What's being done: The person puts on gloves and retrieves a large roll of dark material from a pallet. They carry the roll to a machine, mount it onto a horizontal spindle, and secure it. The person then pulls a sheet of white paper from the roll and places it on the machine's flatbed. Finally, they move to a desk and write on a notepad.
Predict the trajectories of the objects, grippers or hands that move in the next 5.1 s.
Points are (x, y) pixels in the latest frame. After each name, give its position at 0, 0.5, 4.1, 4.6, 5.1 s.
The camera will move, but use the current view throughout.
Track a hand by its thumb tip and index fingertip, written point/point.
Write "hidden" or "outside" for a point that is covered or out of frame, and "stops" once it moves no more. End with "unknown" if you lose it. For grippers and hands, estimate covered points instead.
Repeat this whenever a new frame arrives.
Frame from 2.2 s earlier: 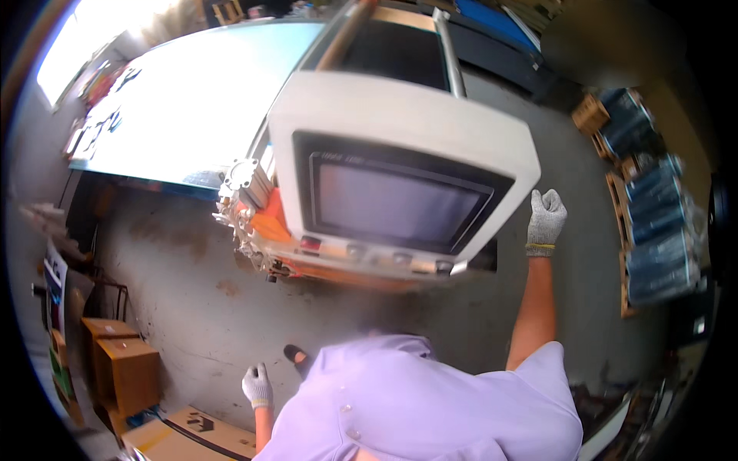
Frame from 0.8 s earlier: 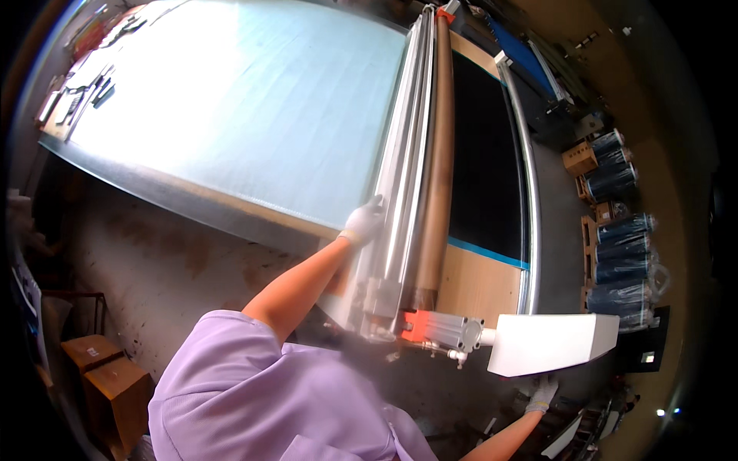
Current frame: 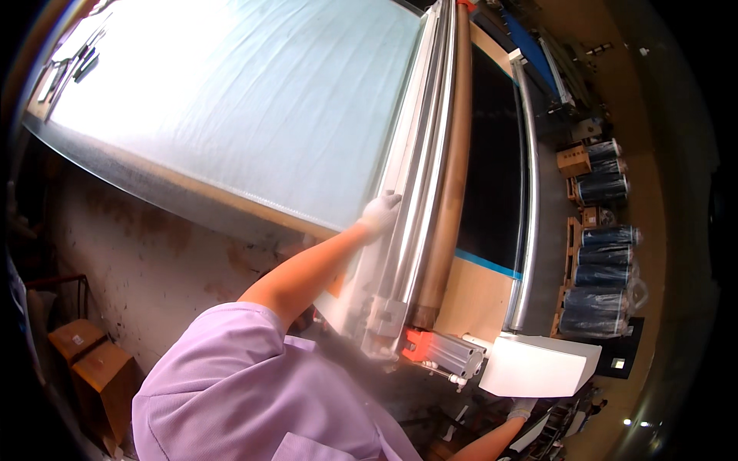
left hand: (402, 203)/(402, 198) (395, 202)/(396, 202) (389, 197)/(383, 188) (392, 195)/(393, 181) (387, 209)/(384, 208)

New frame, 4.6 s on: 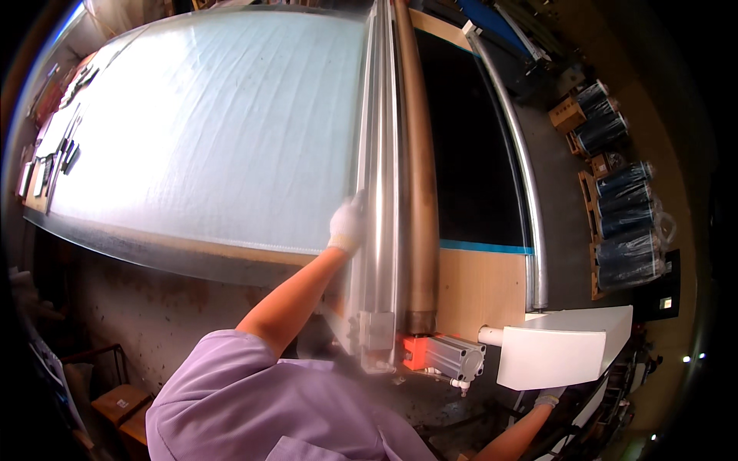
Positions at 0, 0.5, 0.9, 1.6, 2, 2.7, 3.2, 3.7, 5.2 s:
left hand: (363, 207)/(362, 193) (364, 222)/(362, 222) (367, 220)/(362, 224) (367, 221)/(362, 225) (362, 204)/(357, 196) (362, 212)/(360, 199) (368, 220)/(362, 226) (368, 221)/(364, 227) (346, 210)/(343, 198)

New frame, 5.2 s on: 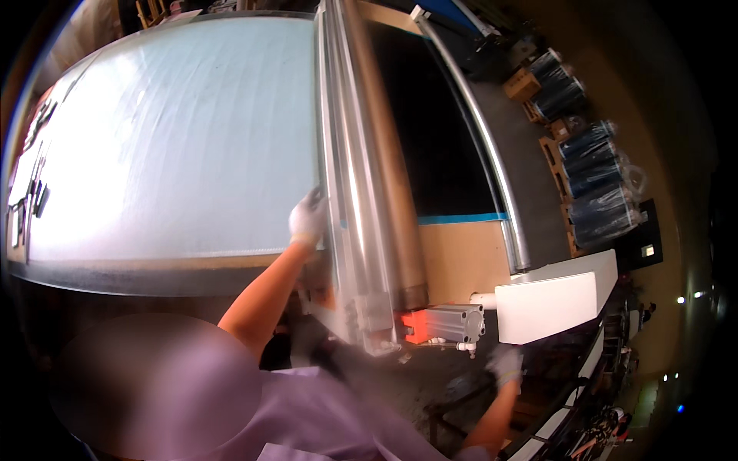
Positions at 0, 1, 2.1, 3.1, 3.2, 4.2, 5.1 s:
long steel ruler: hidden hidden (40, 150) (40, 150) (40, 150) (46, 138) (59, 134)
left hand: (322, 202)/(317, 191) (156, 399)/(158, 393) (73, 388)/(79, 392) unknown

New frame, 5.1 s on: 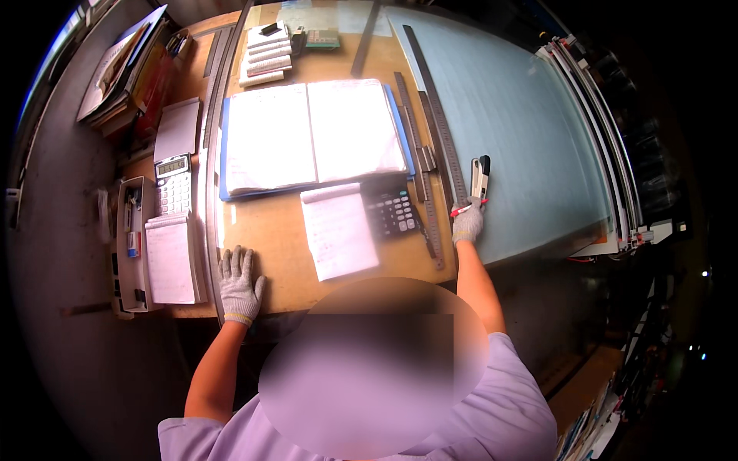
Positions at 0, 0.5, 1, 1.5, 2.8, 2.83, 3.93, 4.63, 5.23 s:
red pen: (468, 207) (469, 245) (444, 243) (451, 230) (445, 218) (447, 223) (428, 264) (430, 259) (432, 257)
long steel ruler: (439, 115) (443, 124) (453, 143) stops
short steel ruler: (423, 167) (423, 167) (423, 167) (423, 167) (436, 166) (436, 166) (439, 172) stops
black pen: (424, 236) (424, 236) (427, 229) (446, 212) (446, 186) stops
left hand: (262, 278)/(248, 251) (251, 272)/(238, 266) (256, 267)/(246, 280) (254, 269)/(245, 281) (250, 267)/(242, 271) (250, 267)/(242, 268) (252, 266)/(240, 263) (256, 263)/(247, 276) (254, 261)/(246, 273)
right hand: (458, 204)/(469, 199) (460, 237)/(465, 240) (429, 238)/(442, 236) (438, 224)/(453, 220) (436, 211)/(447, 203) (436, 217)/(448, 210) (422, 256)/(429, 262) (426, 250)/(433, 257) (428, 247)/(435, 256)

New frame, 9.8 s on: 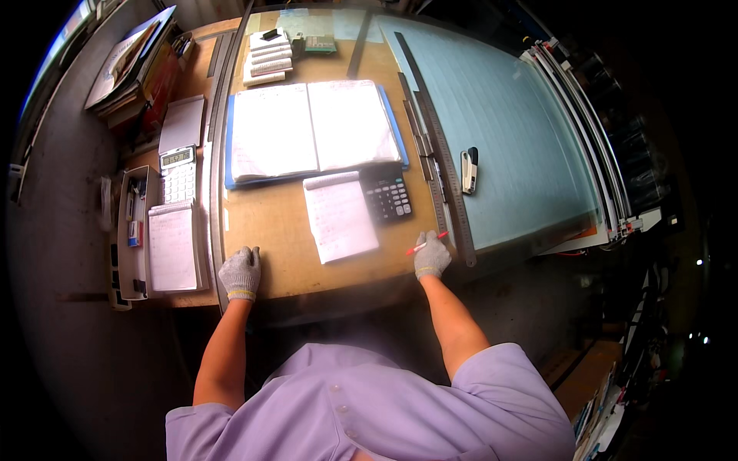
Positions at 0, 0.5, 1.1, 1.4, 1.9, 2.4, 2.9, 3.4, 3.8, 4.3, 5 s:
red pen: (428, 242) (428, 242) (428, 243) (427, 243) (430, 242) (384, 106) (358, 84) (371, 83) (357, 81) (361, 80) (400, 107)
dark metal ruler: (360, 44) (360, 44) (360, 44) (360, 44) (360, 44) (360, 44) (360, 44) (360, 44) (360, 44) (362, 42) (386, 55)
left hand: (256, 248)/(247, 259) (256, 248)/(247, 260) (255, 248)/(247, 260) (255, 249)/(246, 260) (260, 251)/(255, 237) (256, 257)/(251, 241) (253, 261)/(248, 245) unknown
right hand: (422, 235)/(428, 242) (423, 235)/(428, 242) (423, 235)/(428, 242) (423, 235)/(428, 242) (423, 230)/(429, 236) (385, 104)/(380, 99) (357, 84)/(354, 81) (370, 85)/(366, 79) (359, 80)/(356, 78) (363, 81)/(357, 77) (400, 104)/(402, 105)

